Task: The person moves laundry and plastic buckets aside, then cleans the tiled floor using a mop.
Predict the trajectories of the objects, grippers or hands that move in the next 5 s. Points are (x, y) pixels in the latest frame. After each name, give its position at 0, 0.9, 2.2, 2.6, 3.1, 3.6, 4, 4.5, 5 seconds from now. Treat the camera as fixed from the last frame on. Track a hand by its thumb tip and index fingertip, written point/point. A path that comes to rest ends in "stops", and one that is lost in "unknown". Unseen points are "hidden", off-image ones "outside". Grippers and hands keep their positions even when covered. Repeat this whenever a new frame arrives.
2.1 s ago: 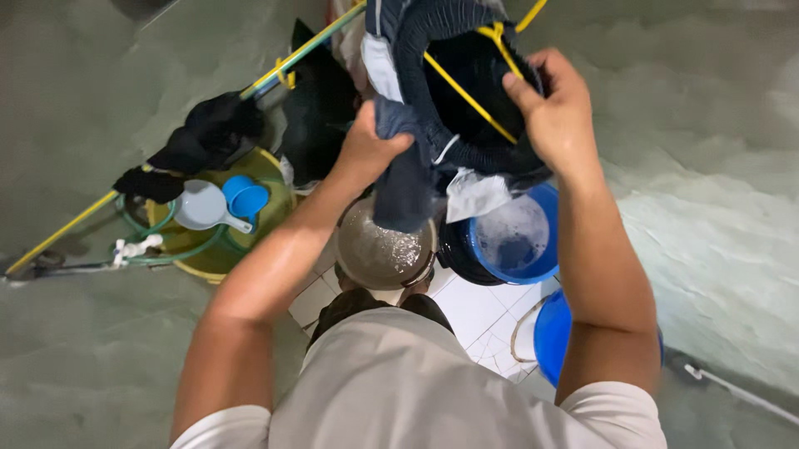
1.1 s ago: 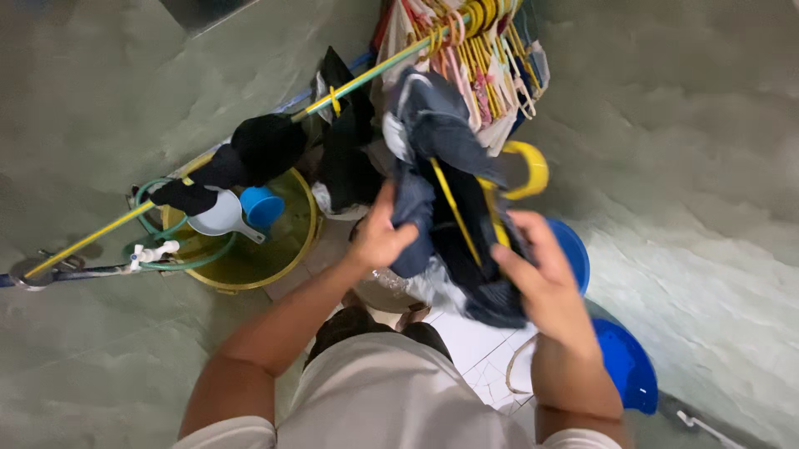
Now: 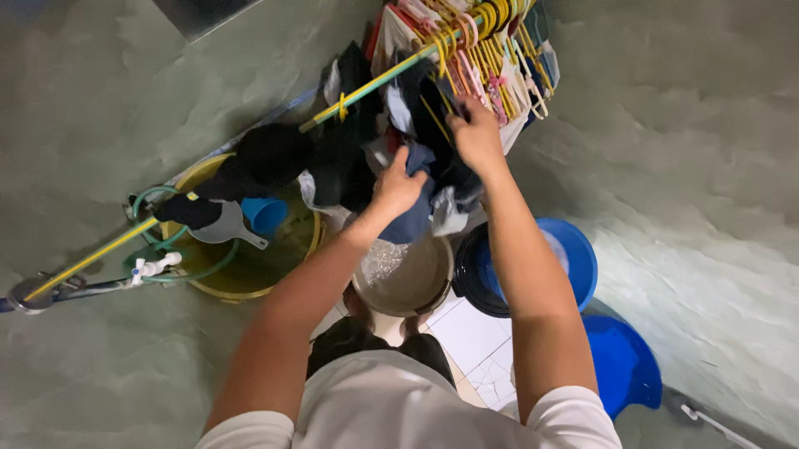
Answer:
dark navy pants: (422, 162) (388, 121) (378, 79) (395, 112) (395, 112) (395, 112) hidden hidden hidden
yellow plastic hanger: (443, 100) (413, 91) (413, 91) (413, 91) (413, 91) hidden hidden hidden hidden
left hand: (422, 172)/(404, 145) (392, 144)/(380, 133) (373, 78)/(353, 55) (398, 145)/(394, 115) (410, 289)/(418, 257) (428, 325)/(425, 292) (410, 322)/(405, 293) (361, 286)/(344, 265) (347, 253)/(346, 248)
right hand: (451, 116)/(457, 99) (410, 175)/(402, 148) (371, 112)/(383, 72) (477, 237)/(498, 212) (519, 326)/(549, 310) (533, 350)/(554, 329) (483, 347)/(486, 329) (440, 304)/(457, 296) (438, 297)/(444, 290)

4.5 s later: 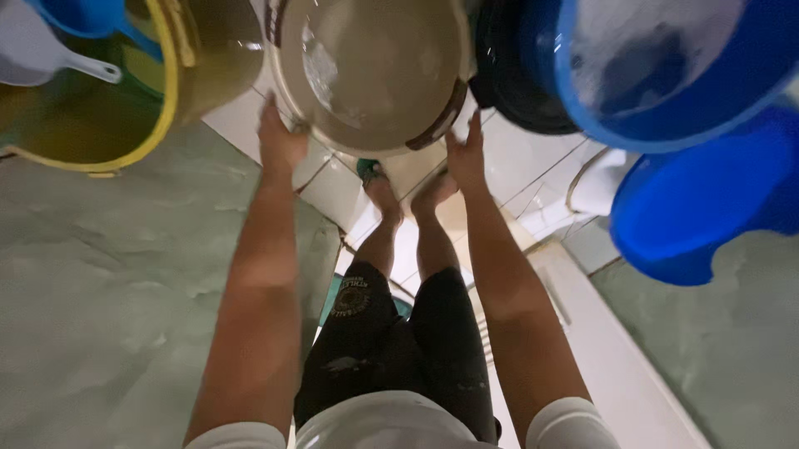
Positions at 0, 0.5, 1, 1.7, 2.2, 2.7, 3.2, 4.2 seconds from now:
beige basin with brown handles: (368, 62) (374, 86) (392, 162) (488, 241) (513, 243) (528, 246) (534, 244) (547, 223)
left hand: (306, 122)/(267, 89) (281, 63)/(282, 54) (306, 153)/(306, 144) (445, 218)/(436, 203) (462, 208)/(449, 196) (482, 222)/(469, 207) (489, 224)/(468, 207) (509, 280)/(506, 252)
right hand: (448, 132)/(479, 112) (444, 120)/(456, 105) (456, 218)/(466, 200) (518, 281)/(520, 274) (544, 289)/(541, 283) (556, 287)/(548, 286) (563, 288)/(557, 290) (557, 242)/(575, 240)

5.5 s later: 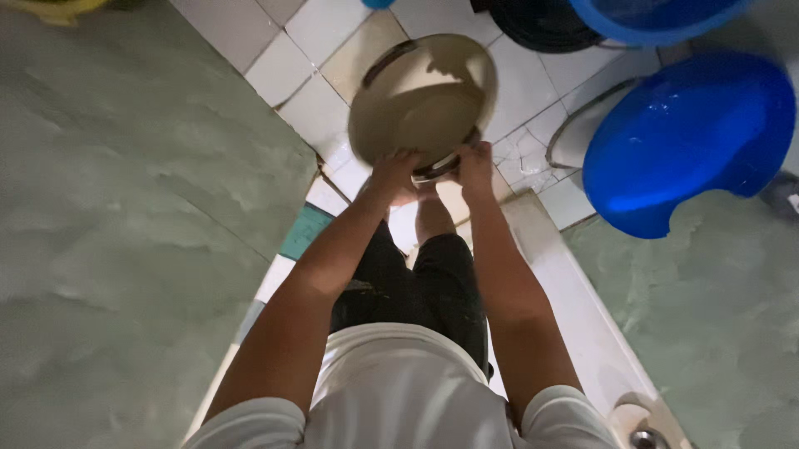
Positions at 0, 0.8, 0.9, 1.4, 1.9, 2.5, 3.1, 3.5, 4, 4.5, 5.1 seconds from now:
beige basin with brown handles: (423, 106) (262, 32) (250, 21) (241, 24) (260, 6) (252, 30) (238, 29) (235, 56) stops
small blue plastic stool: (378, 4) outside outside outside outside stops
blue bucket with wire handle: (655, 17) (655, 17) (655, 17) (655, 17) (655, 17) (655, 17) (655, 17) (655, 17) (655, 17) (655, 17) outside
left hand: (434, 194)/(419, 150) (285, 107)/(279, 105) (279, 101)/(272, 96) (284, 116)/(277, 109) (338, 119)/(330, 90) (337, 117)/(328, 97) (362, 47)/(359, 20) (344, 51)/(337, 27) (426, 72)/(421, 45) outside outside
right hand: (462, 148)/(473, 145) outside outside (358, 8)/outside (362, 22)/outside (339, 36)/outside (462, 84)/(461, 79) (473, 109)/(474, 103) (514, 130)/(516, 120) (699, 52)/(678, 45) (675, 40)/(625, 37)

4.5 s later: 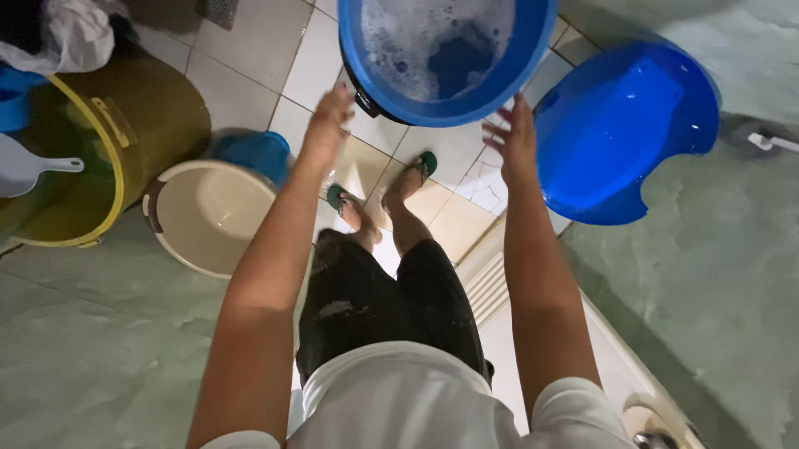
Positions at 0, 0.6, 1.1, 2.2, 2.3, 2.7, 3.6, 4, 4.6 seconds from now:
blue bucket with wire handle: (443, 52) (443, 38) outside (260, 77) (226, 89) (206, 94) (262, 73) (280, 105) (280, 105)
left hand: (339, 93)/(343, 88) (360, 88)/(366, 94) (394, 54)/(391, 50) (296, 118)/(278, 132) (266, 114)/(249, 132) (224, 109)/(222, 117) (266, 76)/(264, 81) (323, 161)/(318, 151) (275, 288)/(278, 282)
right hand: (519, 106)/(516, 95) (489, 111)/(464, 113) (492, 112)/(488, 106) (373, 172)/(379, 146) (359, 177)/(364, 152) (450, 161)/(449, 152) (483, 207)/(486, 197) (442, 163)/(440, 152) (327, 222)/(336, 200)

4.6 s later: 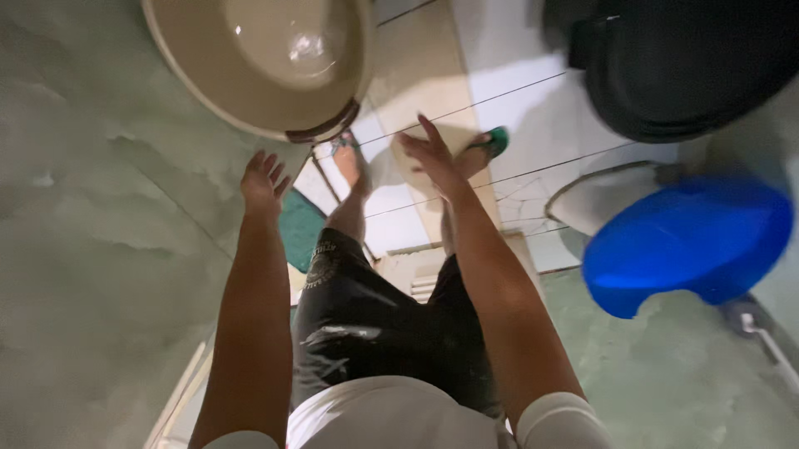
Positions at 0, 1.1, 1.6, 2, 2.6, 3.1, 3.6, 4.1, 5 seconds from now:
beige basin with brown handles: (262, 52) (475, 136) (526, 203) (684, 306) (701, 307) (693, 292) (676, 290) stops
small blue plastic stool: hidden (300, 14) (331, 67) (463, 161) (573, 161) (594, 163) (597, 149) stops
black lidded bucket: (680, 62) (680, 62) (680, 62) (680, 62) (680, 62) (680, 62) (607, 121) (612, 139) (502, 120)
left hand: (258, 161)/(263, 154) (283, 17)/(243, 6) (354, 97)/(332, 73) (463, 207)/(453, 174) (575, 204)/(585, 177) (603, 184)/(621, 155) (600, 98)/(583, 97) (571, 105)/(572, 114) (407, 96)/(406, 101)
right hand: (405, 142)/(421, 119) (488, 218)/(489, 210) (501, 278)/(498, 269) (583, 328)/(580, 332) (638, 315)/(636, 313) (647, 317)/(636, 295) (639, 244)/(653, 238) (658, 181)/(668, 172) (545, 163)/(550, 158)

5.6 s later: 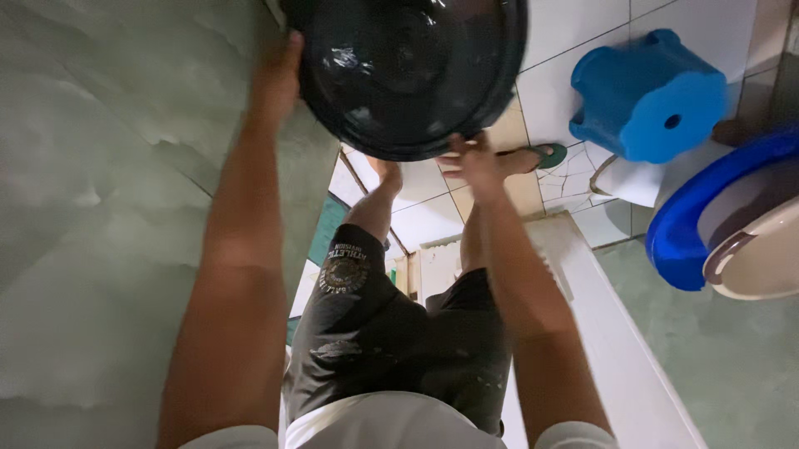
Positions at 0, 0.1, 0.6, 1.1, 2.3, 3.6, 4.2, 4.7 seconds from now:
black lidded bucket: (406, 69) (385, 58) (338, 49) (333, 57) (325, 61) (337, 51) (336, 39) (325, 24)
left hand: (298, 36)/(295, 45) (266, 22)/(266, 16) outside/(216, 6) (230, 17)/outside (225, 76)/(204, 65) (257, 88)/(219, 71) outside outside
right hand: (453, 133)/(463, 129) (430, 135)/(441, 129) (360, 139)/(366, 139) (383, 179)/(384, 180) (420, 102)/(442, 76) (432, 101)/(457, 66) (415, 89)/(444, 73) (419, 57)/(442, 38)

